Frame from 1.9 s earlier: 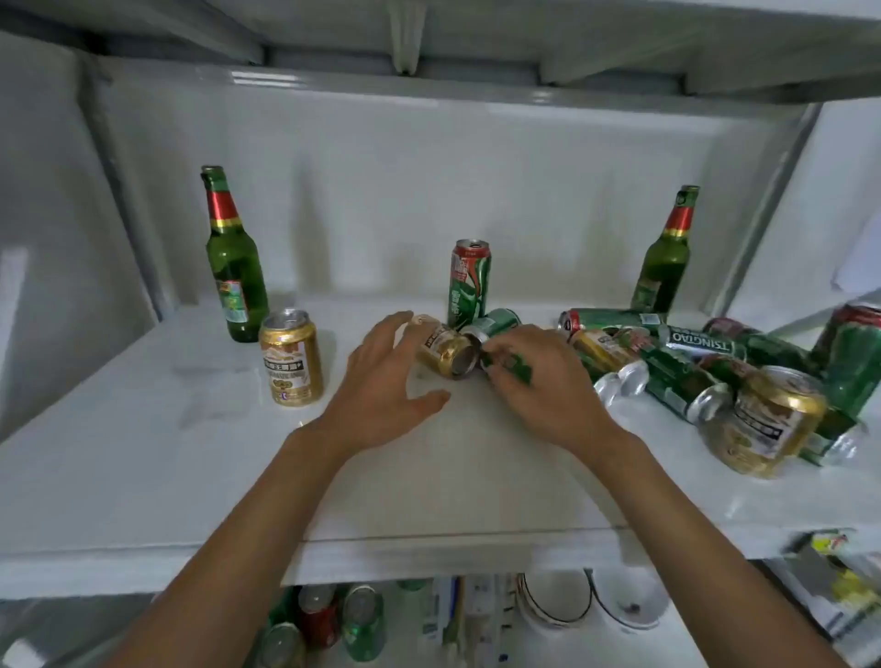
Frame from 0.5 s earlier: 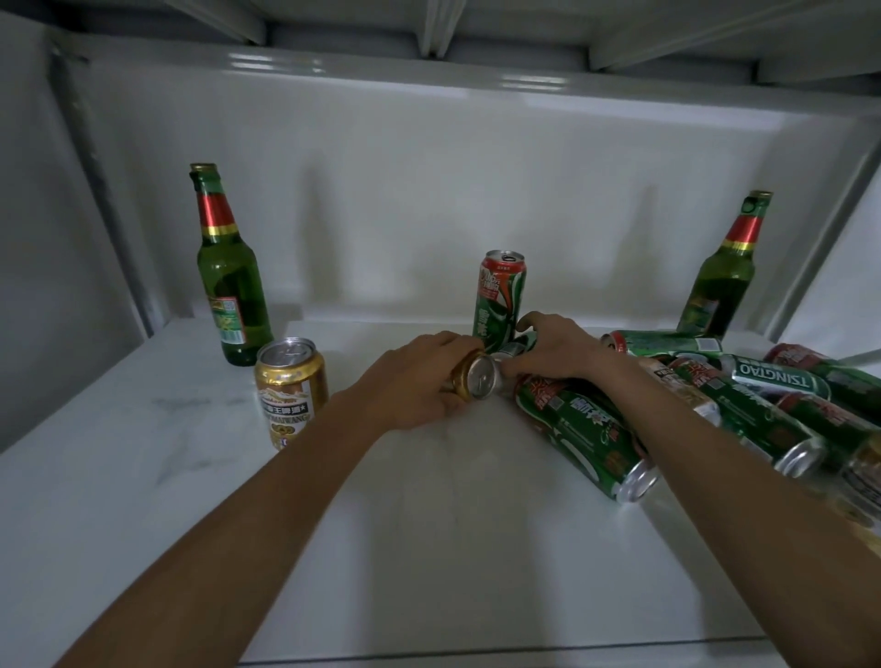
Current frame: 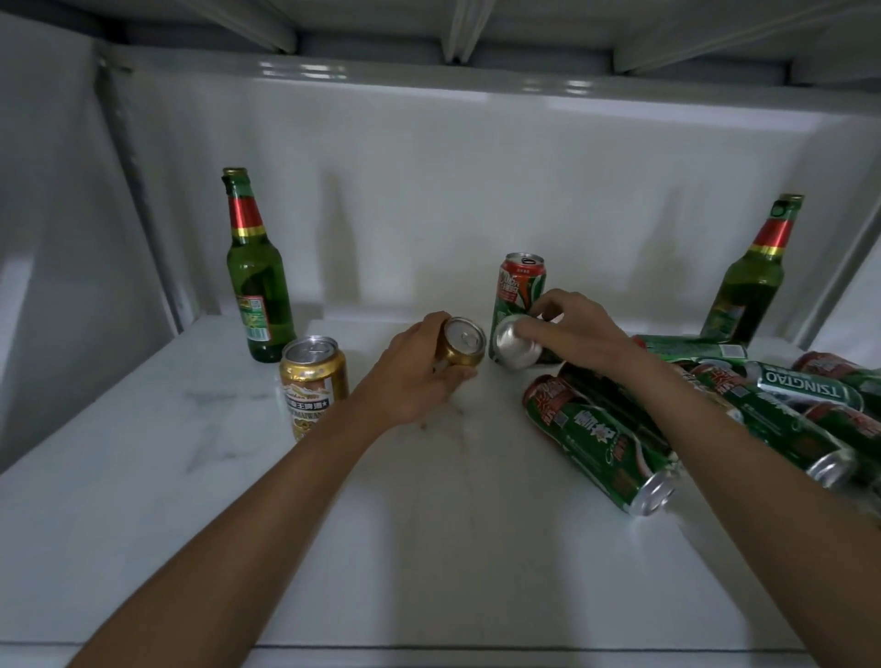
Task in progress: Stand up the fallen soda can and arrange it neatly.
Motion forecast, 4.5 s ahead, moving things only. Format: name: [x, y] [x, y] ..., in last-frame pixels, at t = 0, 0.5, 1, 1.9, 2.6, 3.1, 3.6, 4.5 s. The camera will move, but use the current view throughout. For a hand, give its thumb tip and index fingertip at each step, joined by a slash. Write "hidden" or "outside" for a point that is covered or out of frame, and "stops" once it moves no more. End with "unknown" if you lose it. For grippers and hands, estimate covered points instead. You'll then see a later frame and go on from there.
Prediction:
short gold can: [458, 344] [370, 248] [235, 360] [246, 380] stops
short green Tsingtao can: [522, 340] [462, 300] [395, 357] [371, 365] stops
tall green and red can: [599, 443] [599, 443] [599, 443] [599, 443] [599, 443] [592, 482] [579, 483] [473, 430]
tall green and red can: [613, 401] [613, 401] [613, 401] [613, 401] [613, 401] [645, 439] [624, 437] [583, 434]
left hand: [471, 370]/[458, 330] [390, 233]/[360, 199] [255, 338]/[226, 325] [214, 323]/[202, 298] [504, 407]/[510, 385] [529, 475]/[581, 419] [533, 508]/[579, 442] [475, 469]/[442, 406]
right hand: [514, 326]/[528, 324] [465, 256]/[454, 276] [397, 313]/[392, 343] [429, 288]/[429, 326] [606, 356]/[597, 366] [599, 383]/[587, 377] [585, 424]/[569, 388] [567, 445]/[565, 382]

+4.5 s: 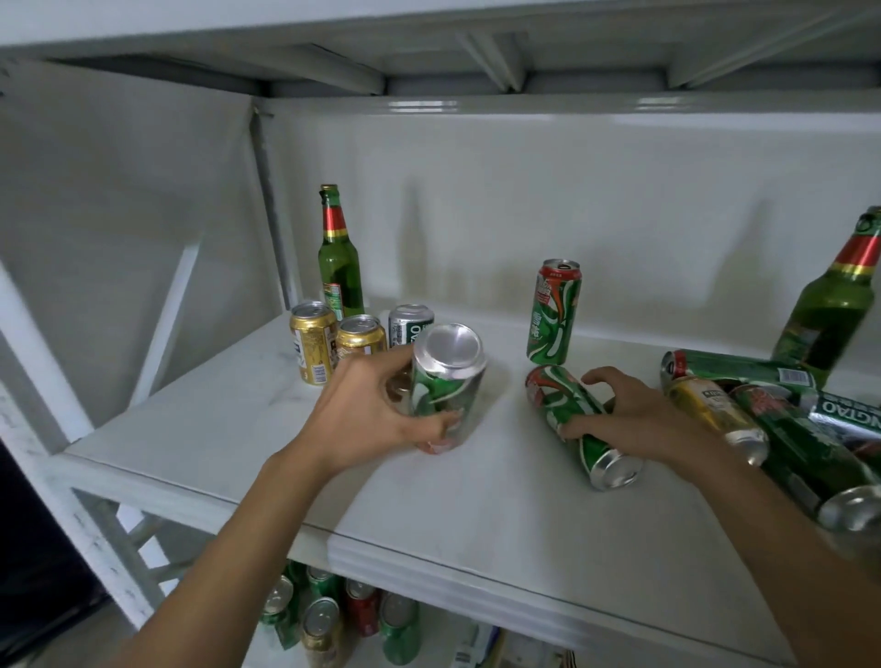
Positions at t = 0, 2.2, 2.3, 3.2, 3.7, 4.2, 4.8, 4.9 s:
tall green and red can: [581, 426] hidden [369, 374] stops
short gold can: [717, 419] [717, 419] [718, 419] [725, 426] [714, 441] [713, 444] [672, 404] [641, 398]
left hand: [450, 420]/[439, 371] [453, 343]/[445, 317] [543, 342]/[532, 315] [781, 417]/[753, 388] [723, 478]/[757, 407] [703, 472]/[749, 420] [709, 426]/[685, 380] [676, 407]/[646, 370]
right hand: [559, 431]/[577, 379] [592, 368]/[608, 356] [646, 388]/[655, 372] outside outside [880, 486]/[875, 434] outside outside

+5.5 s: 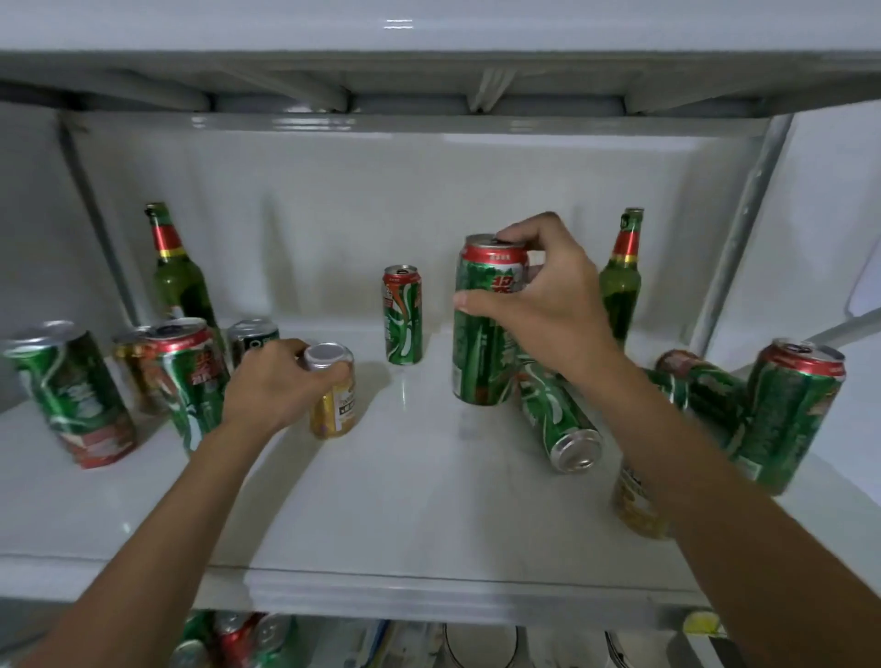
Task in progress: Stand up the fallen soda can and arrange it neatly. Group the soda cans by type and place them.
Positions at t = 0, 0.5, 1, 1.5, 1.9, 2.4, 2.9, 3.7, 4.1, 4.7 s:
short gold can: [330, 390] [308, 380] stops
tall green and red can: [489, 320] [361, 372] [364, 368] [397, 368] [426, 367] stops
tall green and red can: [557, 416] [557, 416] [557, 416] [557, 416] [557, 416] [578, 417] [570, 410] [556, 388] [538, 372] [525, 366]
tall green and red can: [702, 386] [702, 386] [702, 386] [702, 386] [702, 386] [702, 386] [701, 374] [702, 375] [702, 378] [745, 347]
left hand: [348, 361]/[318, 380] [325, 351]/[311, 345] [330, 348]/[310, 306] [435, 319]/[440, 276] [606, 368]/[613, 342] [589, 385]/[578, 377] [603, 389]/[563, 378] [577, 372]/[545, 321] [562, 370]/[532, 302] [549, 369]/[515, 298]
right hand: [456, 300]/[501, 243] [339, 369]/[377, 317] [352, 372]/[374, 314] [625, 319]/[627, 307] [876, 333]/[870, 328] [783, 391]/[762, 376] [762, 412]/[757, 421] [768, 409]/[773, 423] [760, 409]/[746, 417] [751, 379]/[740, 381]

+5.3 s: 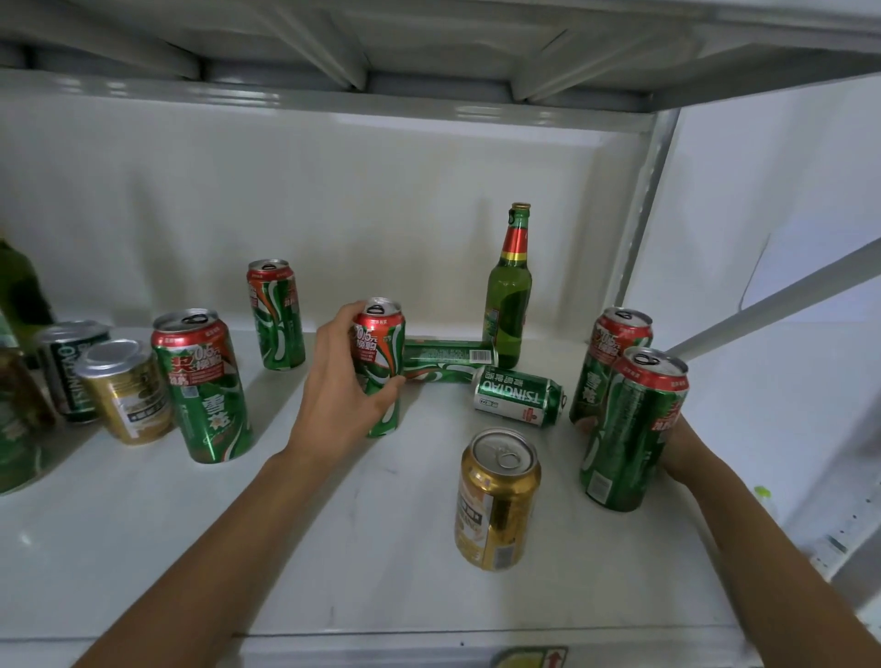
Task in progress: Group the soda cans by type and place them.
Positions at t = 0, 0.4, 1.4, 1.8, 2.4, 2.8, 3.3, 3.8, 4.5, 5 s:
tall green and red can: [445, 359] [445, 359] [445, 359] [445, 359] [454, 358] [441, 363] [446, 347] [371, 276] [323, 285] [330, 321]
short green Tsingtao can: [519, 395] [519, 395] [519, 395] [506, 391] [494, 380] [489, 372] [480, 374] [462, 369] [432, 383] [437, 387]
left hand: [401, 380]/[364, 307] [403, 389]/[363, 308] [403, 267]/[414, 262] [434, 308]/[441, 305] [439, 370]/[443, 342] [433, 374]/[436, 342] [427, 362]/[424, 342] [368, 298]/[366, 273] [334, 310]/[303, 279] [345, 344]/[322, 322]
right hand: [620, 413]/[621, 418] [626, 431]/[613, 406] [496, 336]/[482, 323] [492, 407]/[492, 356] [487, 401]/[484, 349] [470, 395]/[483, 338] [457, 385]/[487, 330] [440, 378]/[472, 331] [415, 404]/[444, 353] [426, 408]/[426, 355]

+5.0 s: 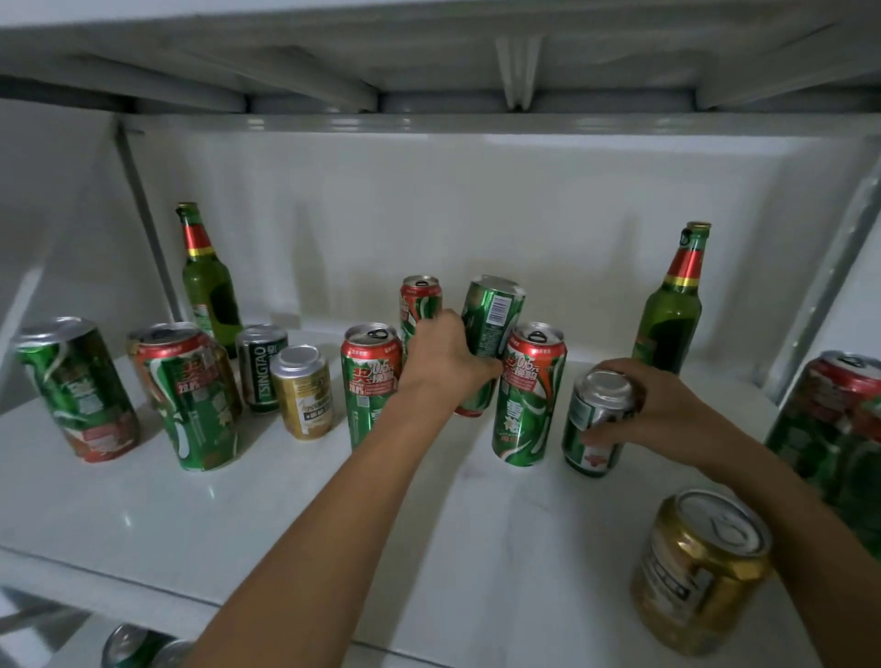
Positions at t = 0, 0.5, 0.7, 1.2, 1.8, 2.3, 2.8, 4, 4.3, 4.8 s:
tall green and red can: [486, 342] [469, 364] stops
short green Tsingtao can: [597, 423] [600, 424] [599, 422] [586, 416] [597, 419] [611, 418] [614, 404] [631, 425] stops
left hand: [498, 366]/[475, 342] [481, 398]/[457, 366] [483, 410]/[459, 363] [502, 447]/[461, 370] [495, 457]/[467, 384] [499, 435]/[478, 368] [492, 408]/[478, 356] [480, 401]/[499, 369] [464, 431]/[486, 427] [380, 467]/[408, 472]
right hand: [586, 444]/[586, 386] [579, 436]/[597, 379] [577, 442]/[585, 382] [572, 425]/[581, 370] [594, 420]/[594, 373] [599, 426]/[602, 368] [604, 394]/[634, 373] [596, 464]/[629, 405] [742, 454]/[707, 453] [633, 627]/[693, 513]

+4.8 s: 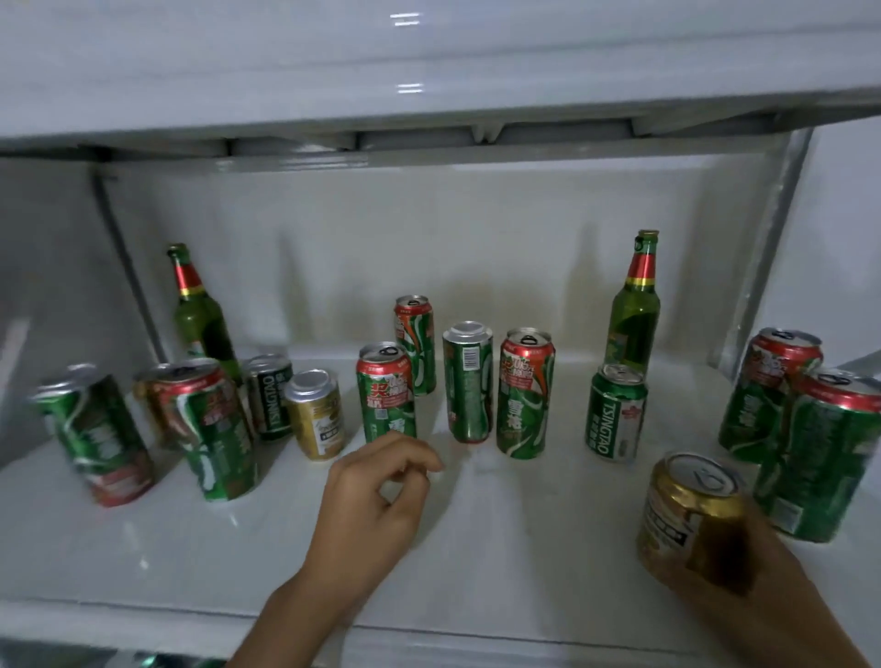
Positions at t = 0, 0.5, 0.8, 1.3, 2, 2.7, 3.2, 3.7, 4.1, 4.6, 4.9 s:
short gold can: [151, 404] [151, 404] [151, 404] [151, 404] [151, 404] [151, 404] [121, 400] [110, 353] [23, 314] [87, 310] [71, 332]
short gold can: [315, 413] [315, 413] [315, 413] [315, 413] [315, 413] [315, 413] [314, 405] [298, 377] [325, 392] [344, 438] [355, 444]
short gold can: [692, 519] [637, 489] [479, 487] [294, 489] [269, 480] stops
left hand: [413, 468]/[440, 469] [240, 511]/[254, 488] [117, 508]/[127, 490] [39, 500]/[40, 478] [43, 475]/[59, 466] [61, 382]/[71, 363] [92, 398]/[157, 364] [96, 382]/[99, 347] [21, 344]/[23, 263] [97, 330]/[80, 260] [59, 358]/[71, 275]
right hand: [646, 576]/[681, 475] [575, 565]/[625, 479] [418, 535]/[480, 469] [243, 536]/[299, 470] [215, 531]/[276, 455] [288, 386]/[266, 364] [313, 417]/[295, 371] [294, 396]/[276, 340] [303, 404]/[289, 332] [326, 447]/[310, 367] [333, 452]/[320, 375]

